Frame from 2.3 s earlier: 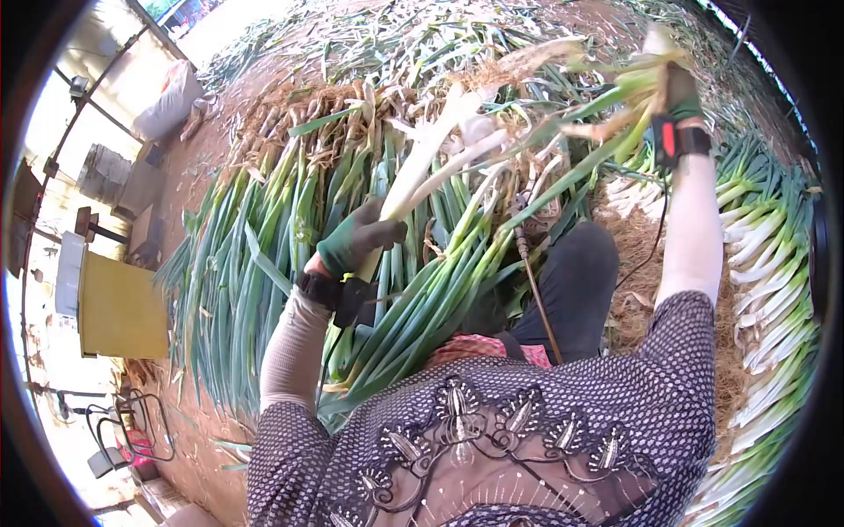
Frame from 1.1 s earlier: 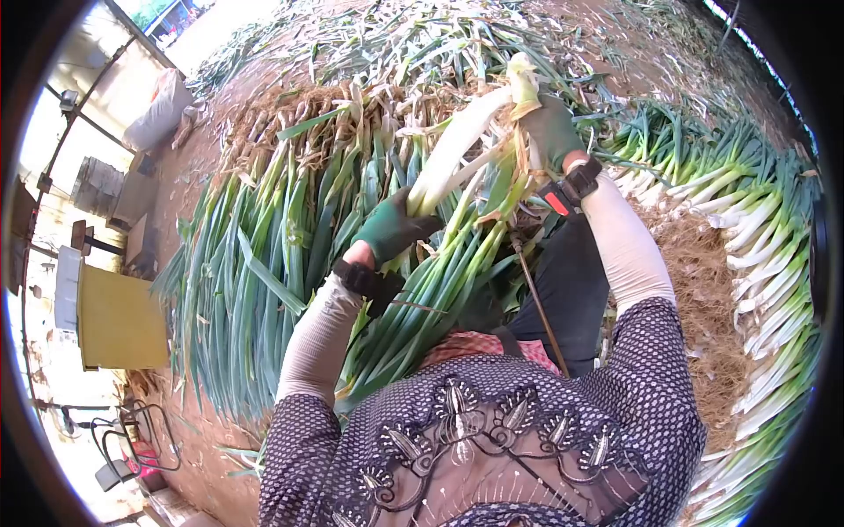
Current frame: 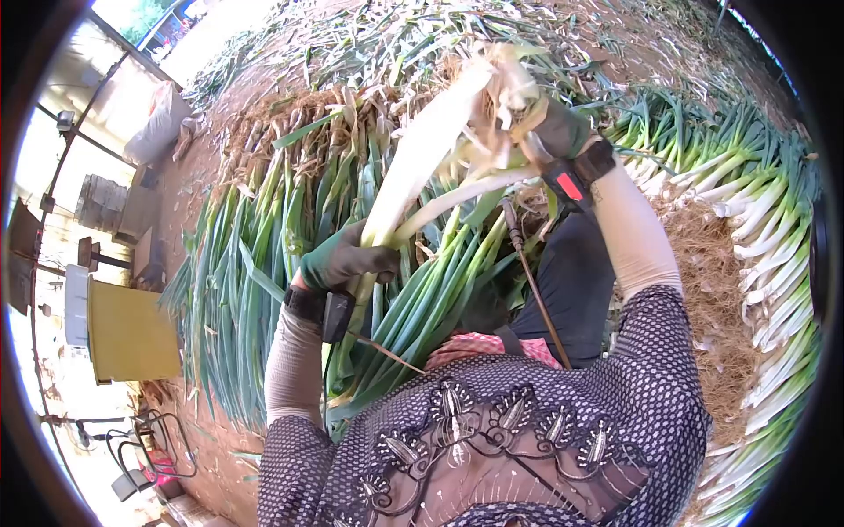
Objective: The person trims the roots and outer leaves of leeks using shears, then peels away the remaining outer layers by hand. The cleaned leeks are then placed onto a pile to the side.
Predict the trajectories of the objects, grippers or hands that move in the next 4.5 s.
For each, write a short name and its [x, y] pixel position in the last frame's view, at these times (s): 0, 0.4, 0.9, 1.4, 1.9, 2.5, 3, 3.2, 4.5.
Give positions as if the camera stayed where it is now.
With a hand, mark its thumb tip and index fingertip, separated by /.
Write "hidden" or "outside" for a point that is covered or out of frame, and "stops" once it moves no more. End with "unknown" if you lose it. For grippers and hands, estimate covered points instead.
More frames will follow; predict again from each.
bunch of white-stalked leeks: [382, 231] [395, 235] [313, 236] [365, 273] [419, 286] hidden [797, 355] [798, 353] hidden
metal shears with hose: [512, 221] [512, 221] [512, 221] [512, 221] [512, 221] [512, 221] [512, 221] [512, 221] [493, 226]
handful of leek peelings: [512, 99] [599, 103] [626, 347] [587, 13] hidden hidden hidden hidden hidden
left hand: [392, 260]/[402, 240] [393, 267]/[399, 247] [325, 251]/[330, 249] [378, 298]/[376, 278] [415, 317]/[416, 271] [609, 44]/outside [438, 252]/[421, 231] [463, 251]/[451, 247] [416, 240]/[405, 242]
right hand: [512, 119]/[495, 99] [620, 121]/[618, 99] [654, 279]/[662, 250] [518, 52]/[525, 12] [454, 310]/[426, 283] unknown

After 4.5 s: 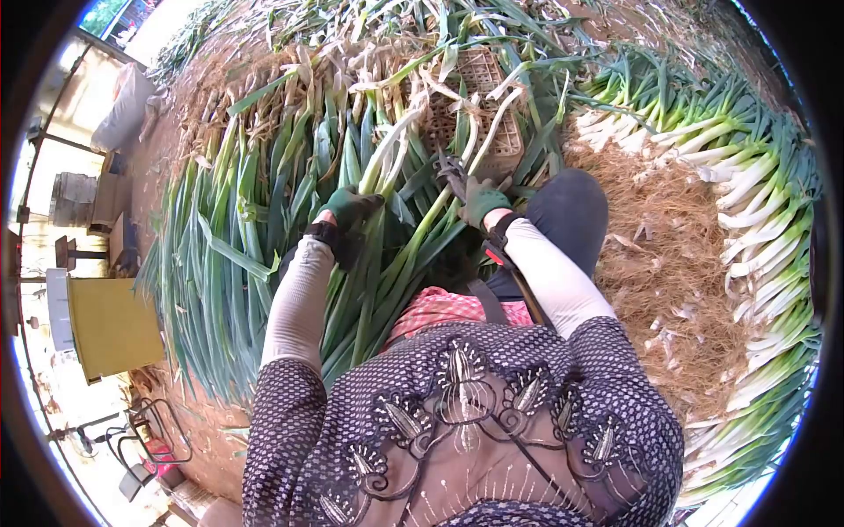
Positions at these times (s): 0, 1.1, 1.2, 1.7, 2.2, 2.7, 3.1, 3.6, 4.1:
bunch of long leeks: [367, 187] [324, 176] [322, 170] [380, 176] [312, 208] [316, 217] [342, 236] [370, 234] [376, 232]
metal shears with hose: [455, 178] [488, 173] stops
few slender leeks: [429, 224] [424, 205] [424, 188] hidden hidden hidden hidden hidden hidden
handful of leek skins and leaves: hidden hidden hidden hidden hidden [449, 151] [620, 59] [459, 128] [479, 102]
left hand: [376, 196]/[366, 198] [341, 190]/[335, 188] [344, 181]/[339, 183] [399, 186]/[391, 189] [323, 225]/[336, 207] [324, 246]/[339, 218] [355, 266]/[359, 232] [378, 254]/[362, 234] [385, 252]/[366, 237]
right hand: [462, 205]/[474, 185] [443, 182]/[442, 188] [429, 188]/[425, 194] [362, 246]/[359, 243] [470, 85]/[463, 68] [440, 106]/[428, 92] [625, 33]/[616, 30] [438, 134]/[451, 128] [463, 95]/[460, 100]

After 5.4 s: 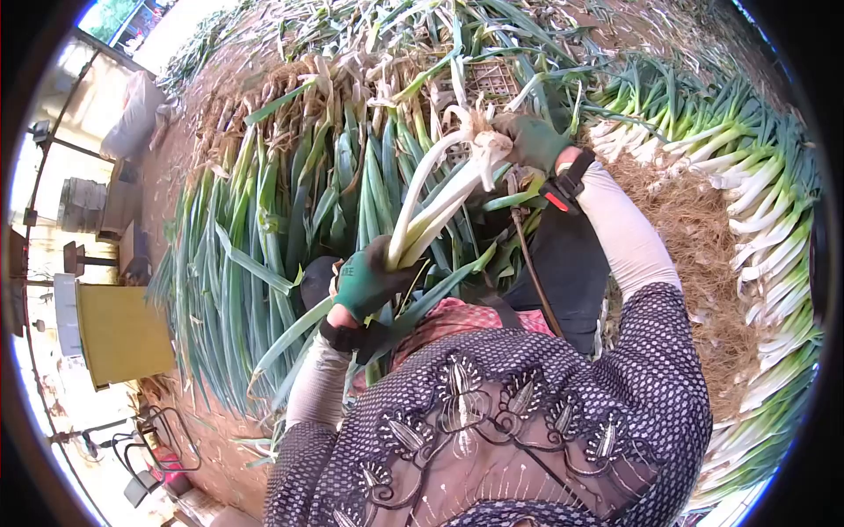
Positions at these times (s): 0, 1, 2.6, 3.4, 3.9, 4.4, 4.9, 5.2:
bunch of long leeks: [402, 250] [410, 254] [345, 210] [403, 231] [369, 158] [193, 184] [123, 283] [94, 297]
handful of leek skins and leaves: [512, 145] [578, 58] [568, 26] [618, 88] [429, 93] [382, 318] [271, 220] [403, 188]
left hand: [417, 270]/[401, 251] [415, 270]/[400, 249] [362, 233]/[361, 223] [411, 251]/[404, 239] [384, 167]/[394, 160] [131, 105]/[144, 76] [26, 254]/[40, 189] [43, 267]/[63, 209]
right hand: [490, 156]/[480, 132] [541, 79]/[527, 78] [579, 16]/outside [606, 103]/[606, 75] [396, 100]/[381, 88] [397, 319]/[381, 308] [291, 265]/[279, 258] [409, 222]/[396, 211]

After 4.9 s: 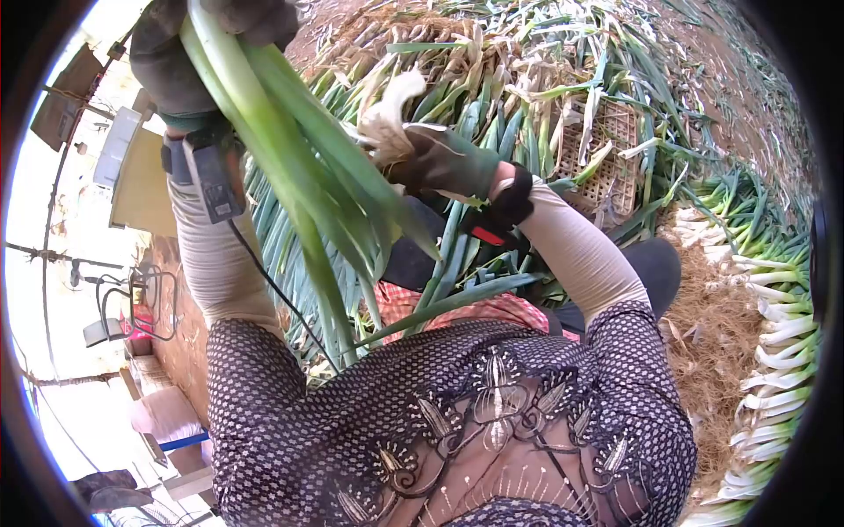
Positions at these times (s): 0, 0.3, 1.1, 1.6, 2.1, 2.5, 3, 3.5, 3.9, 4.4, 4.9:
bunch of long leeks: [237, 79] [178, 100] [175, 192] [186, 222] [194, 231] [300, 159] [523, 215] hidden hidden hidden hidden
handful of leek skins and leaves: [386, 125] [504, 168] hidden hidden hidden hidden hidden hidden hidden hidden hidden
withered leek leaf: hidden hidden [276, 222] [321, 232] [478, 139] hidden hidden hidden hidden hidden hidden
left hand: outside [146, 44]/[194, 11] [117, 139]/[159, 93] [117, 224]/[139, 188] [141, 228]/[162, 196] [317, 148]/[327, 134] [521, 256]/[502, 247] outside [506, 81]/[512, 73] [561, 269]/[560, 286] [570, 273]/[569, 280]
right hand: [384, 174]/[374, 163] [497, 200]/[488, 185] [444, 24]/[417, 10] [350, 246]/[346, 242] [497, 147]/[485, 159] outside [555, 214]/[545, 190] unknown

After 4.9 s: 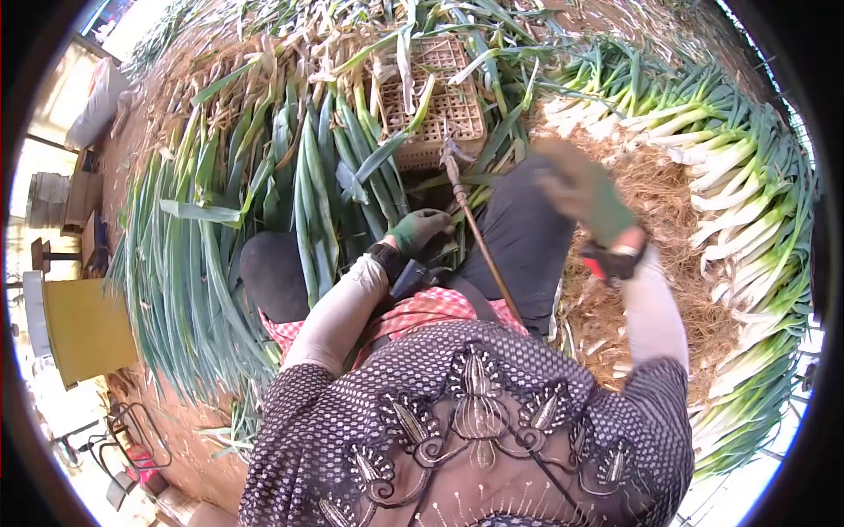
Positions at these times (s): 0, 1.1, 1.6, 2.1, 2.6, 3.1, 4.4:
metal shears with hose: [451, 158] [451, 158] [451, 158] [451, 158] [446, 154] [442, 149] [428, 171]
armful of untrimmed leeks: [336, 171] [336, 171] [326, 169] [332, 162] [301, 178] [296, 199] [276, 177]
left hand: [449, 220]/[452, 226] [306, 220]/[293, 232] [321, 222]/[290, 231] [325, 206]/[313, 202] [237, 225]/[238, 208] [224, 279]/[208, 257] [388, 181]/[361, 162]
right hand: [540, 177]/[540, 144] [386, 197]/[395, 205] [379, 195]/[384, 204] [352, 205]/[354, 213] [346, 231]/[350, 234] [416, 196]/[420, 166] [429, 201]/[448, 180]

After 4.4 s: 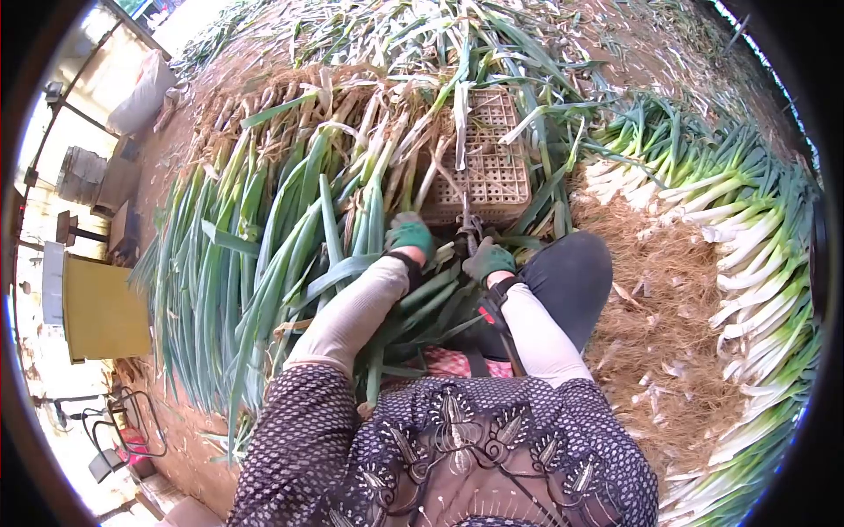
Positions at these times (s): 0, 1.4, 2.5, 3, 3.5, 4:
metal shears with hose: [471, 231] [475, 283] [456, 196] [456, 231] [446, 180] [468, 256]
small bunch of rooted leeks: [409, 191] [417, 227] [410, 219] [413, 219] [420, 209] [433, 213]
left hand: [433, 240]/[408, 217] [416, 249]/[432, 244] [400, 240]/[413, 230] [414, 245]/[425, 230] [413, 237]/[426, 239] [441, 241]/[430, 244]
right hand: [470, 264]/[490, 245] [474, 322]/[487, 300] [456, 225]/[471, 216] [455, 259]/[470, 246] [447, 197]/[459, 190] [471, 295]/[478, 277]

